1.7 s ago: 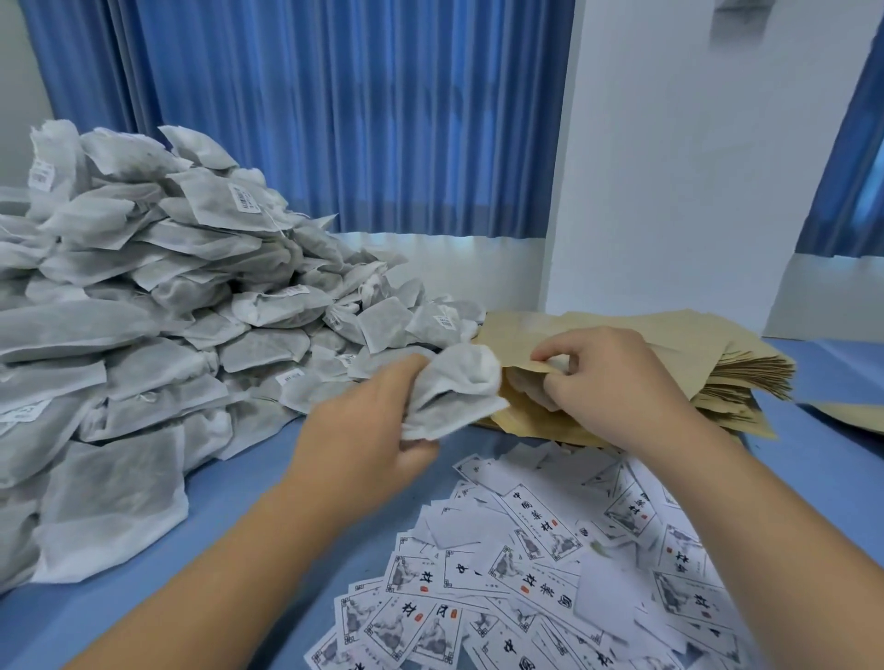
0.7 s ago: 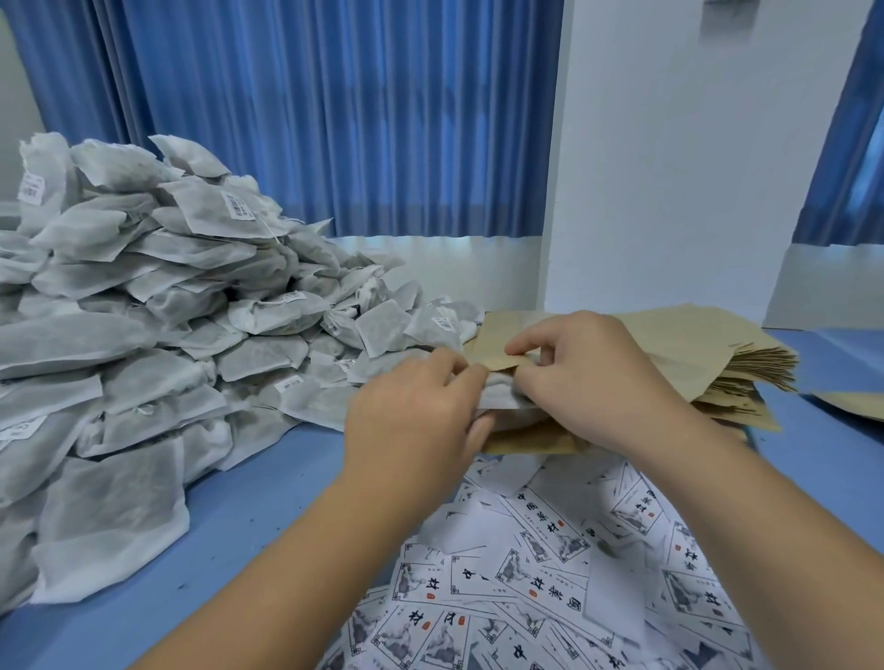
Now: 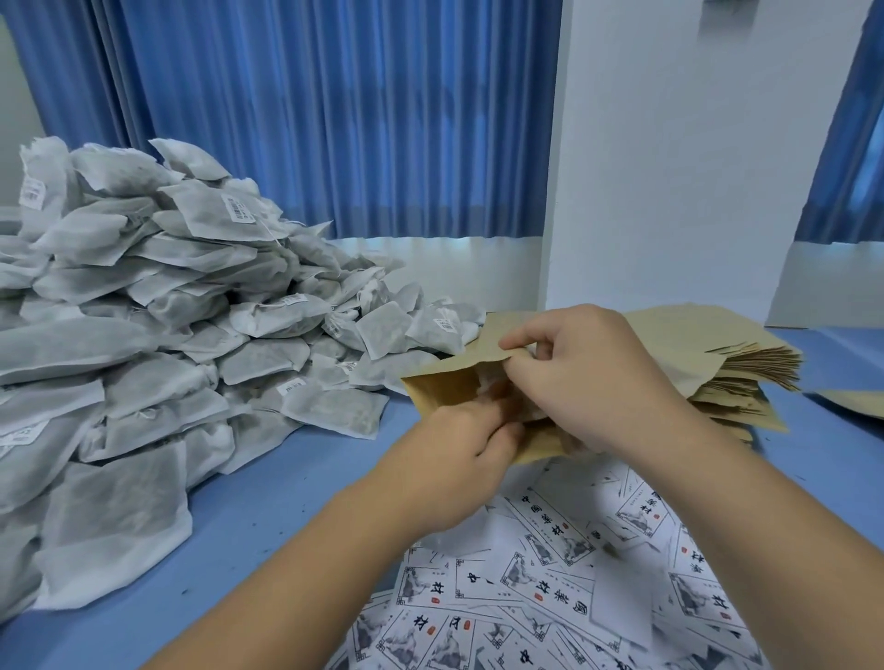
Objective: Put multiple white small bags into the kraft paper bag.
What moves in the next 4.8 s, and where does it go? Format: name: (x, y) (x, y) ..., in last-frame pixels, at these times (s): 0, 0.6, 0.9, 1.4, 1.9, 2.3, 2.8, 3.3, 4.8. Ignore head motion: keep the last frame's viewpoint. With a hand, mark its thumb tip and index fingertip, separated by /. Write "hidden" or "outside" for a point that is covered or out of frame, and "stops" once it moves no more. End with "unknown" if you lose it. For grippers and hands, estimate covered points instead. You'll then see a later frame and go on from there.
kraft paper bag: (566, 366) (564, 372) (561, 370) (576, 369) (563, 360) (564, 364) (558, 369) (558, 370) (502, 382)
white sachet bunch: (500, 384) (521, 386) (523, 384) (528, 382) hidden hidden hidden hidden hidden
white sachet: (334, 407) (335, 406) (335, 414) (432, 389) (524, 402) (540, 387) (559, 370) (565, 375) hidden
left hand: (517, 415)/(518, 435) (378, 427)/(363, 397) (372, 428)/(343, 411) (404, 413)/(420, 373) (488, 407)/(483, 410) (535, 394)/(532, 391) (566, 458)/(519, 480) (525, 477)/(502, 479) (488, 436)/(501, 434)
right hand: (516, 353)/(491, 348) (545, 359)/(515, 343) (549, 361)/(519, 345) (554, 358)/(523, 343) (543, 348)/(511, 336) (547, 333)/(514, 326) (576, 335)/(542, 318) (583, 344)/(548, 326) (504, 373)/(467, 366)

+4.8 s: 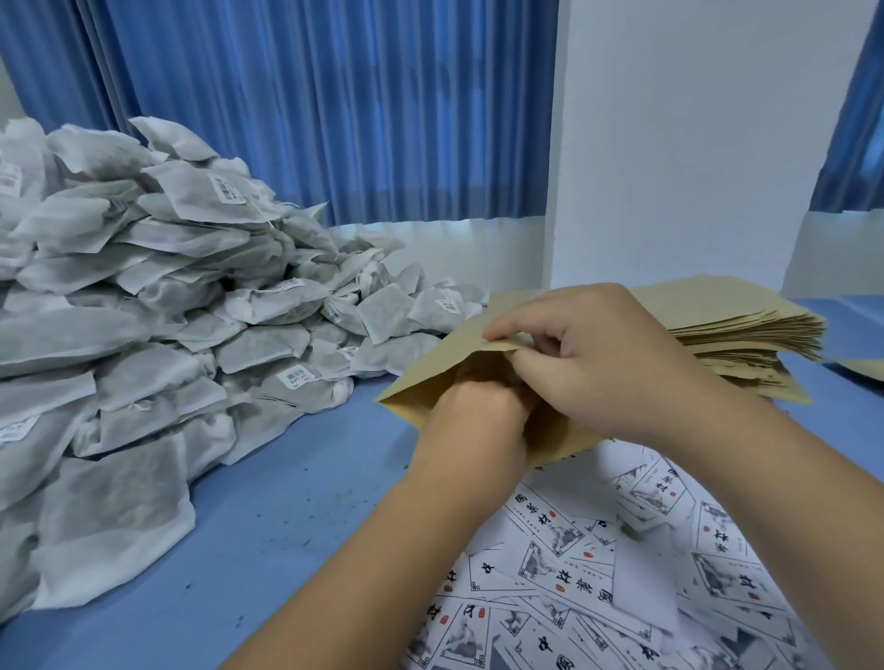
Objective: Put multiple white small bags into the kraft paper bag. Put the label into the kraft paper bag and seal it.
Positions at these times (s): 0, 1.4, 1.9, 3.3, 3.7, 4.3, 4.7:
kraft paper bag: (511, 359) (551, 443) (554, 437) (570, 440) (560, 463) (572, 440) (588, 430)
left hand: (497, 417)/(510, 414) (520, 541)/(541, 469) (460, 513)/(482, 504) (486, 544)/(511, 513) (527, 551)/(557, 531) (470, 513)/(476, 498) (441, 503)/(436, 511)
right hand: (514, 349)/(474, 343) (660, 609)/(609, 536) (648, 601)/(613, 536) (695, 564)/(659, 546) (656, 580)/(620, 555) (687, 537)/(674, 538) (727, 528)/(721, 529)

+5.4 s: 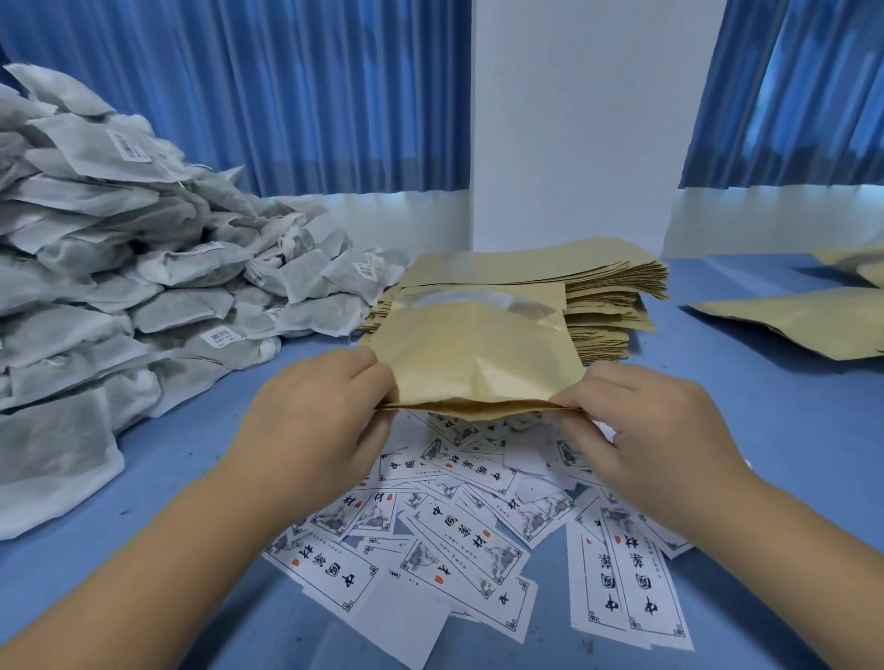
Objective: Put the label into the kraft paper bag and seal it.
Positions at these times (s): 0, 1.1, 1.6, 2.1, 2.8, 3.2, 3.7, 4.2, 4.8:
kraft paper bag: (477, 349) (464, 363) (458, 373) (459, 371) (467, 341) (471, 350) (534, 319) outside outside
left hand: (383, 418)/(378, 412) (440, 426)/(434, 429) (458, 442)/(456, 445) (469, 432)/(463, 440) (362, 364)/(351, 316) (336, 345)/(356, 329) (482, 358)/(487, 351) outside outside
right hand: (559, 410)/(557, 410) (540, 426)/(534, 427) (539, 435)/(525, 441) (518, 427)/(513, 432) (559, 379)/(529, 373) (543, 430)/(555, 337) (594, 393)/(600, 323) outside outside

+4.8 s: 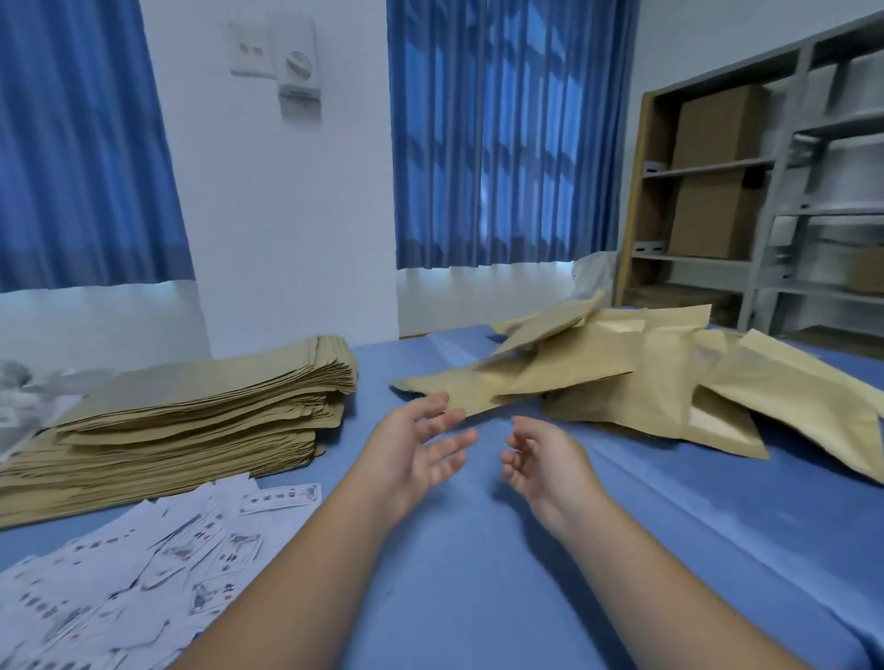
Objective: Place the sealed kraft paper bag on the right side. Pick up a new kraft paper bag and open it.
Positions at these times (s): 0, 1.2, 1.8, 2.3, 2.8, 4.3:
kraft paper bag: (207, 378) (207, 373) (201, 382) (177, 382) (109, 442) (160, 479)
left hand: (449, 405)/(456, 401) outside outside outside outside outside
right hand: (511, 426)/(510, 429) (81, 426)/(106, 369) (161, 418)/(142, 426) (195, 353)/(171, 344) (234, 369)/(215, 365) outside

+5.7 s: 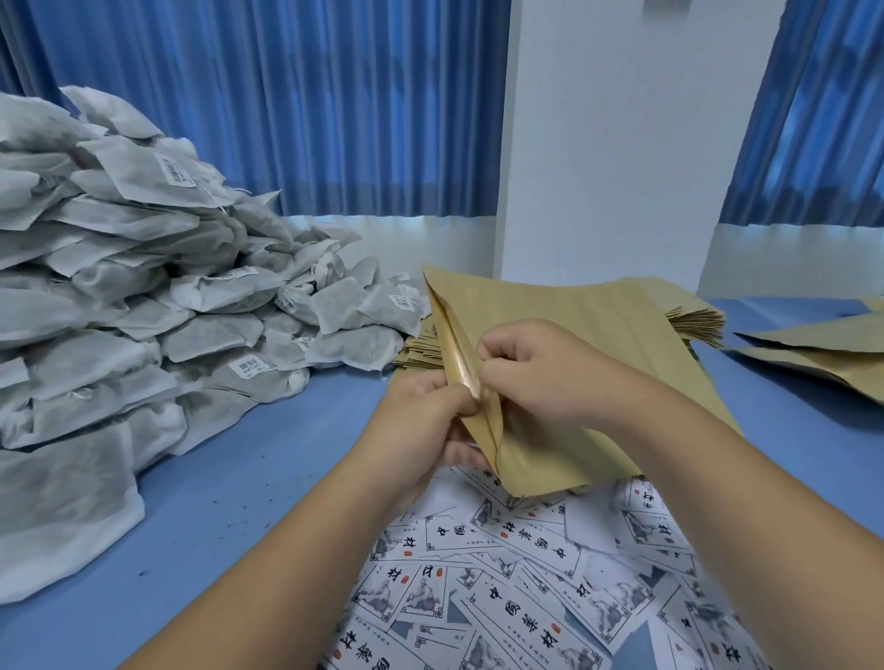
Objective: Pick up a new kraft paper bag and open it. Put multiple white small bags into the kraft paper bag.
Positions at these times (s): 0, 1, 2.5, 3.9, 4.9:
kraft paper bag: (580, 380) (576, 370) (467, 308) (472, 322) (498, 318)
pair of white sachets: (94, 380) (94, 380) (94, 380) (94, 380) (115, 375)
left hand: (472, 411)/(493, 411) (486, 403)/(516, 416) (447, 380)/(460, 385) (398, 362)/(417, 372) (150, 368)/(118, 351)
right hand: (485, 374)/(511, 377) (474, 371)/(514, 392) (498, 340)/(475, 319) (425, 298)/(417, 295) (441, 331)/(414, 319)

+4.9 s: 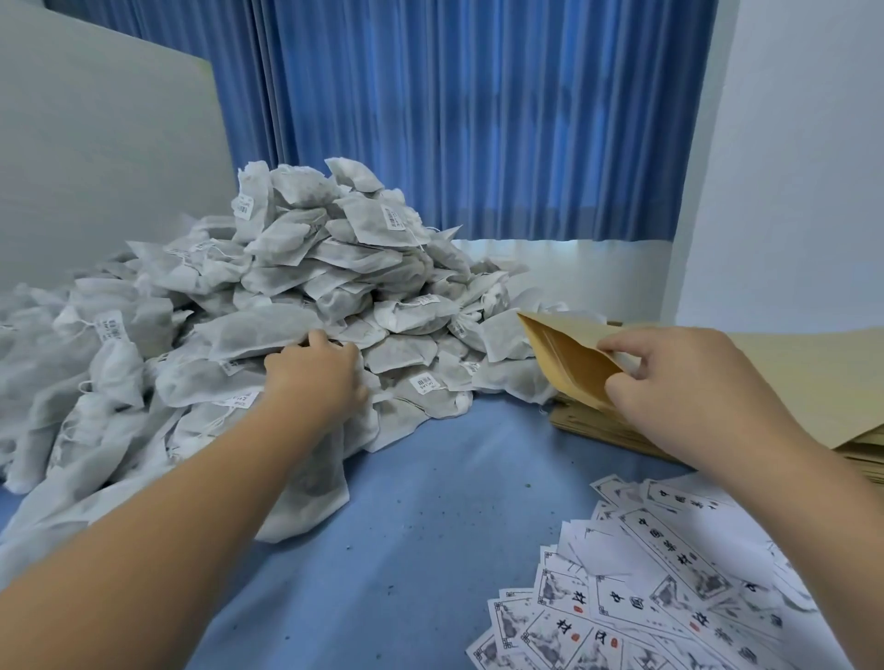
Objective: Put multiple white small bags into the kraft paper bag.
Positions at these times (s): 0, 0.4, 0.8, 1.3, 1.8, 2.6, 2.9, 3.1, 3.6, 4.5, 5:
kraft paper bag: (704, 376) (718, 377) (718, 380) (738, 379) (749, 372) (795, 383) (791, 385) (775, 383) (751, 384) (713, 384) (710, 390)
pair of white sachets: (338, 380) (341, 378) (459, 460) (445, 443) (612, 401) (624, 362) (647, 392) (646, 386) (616, 388) (622, 380) (613, 385)
white sachet with barcode tag: hidden hidden (354, 436) (384, 471) (384, 471) (384, 471) (384, 471) (384, 471) (384, 471) (378, 465) (352, 474)
left hand: (360, 377)/(340, 360) (364, 374)/(357, 353) (441, 491)/(465, 425) (429, 465)/(441, 412) (577, 442)/(602, 366) (632, 369)/(586, 347) (617, 383)/(620, 373) (614, 380)/(636, 362) (603, 382)/(593, 365) (396, 487)/(368, 461) (384, 482)/(353, 447)
right hand: (632, 382)/(600, 364) (640, 369)/(604, 353) (638, 367)/(592, 335) (649, 373)/(605, 339) (672, 350)/(627, 332) (677, 352)/(622, 331) (660, 353)/(611, 327) (662, 347)/(620, 328) (640, 365)/(598, 345) (630, 371)/(604, 353) (625, 378)/(595, 356)

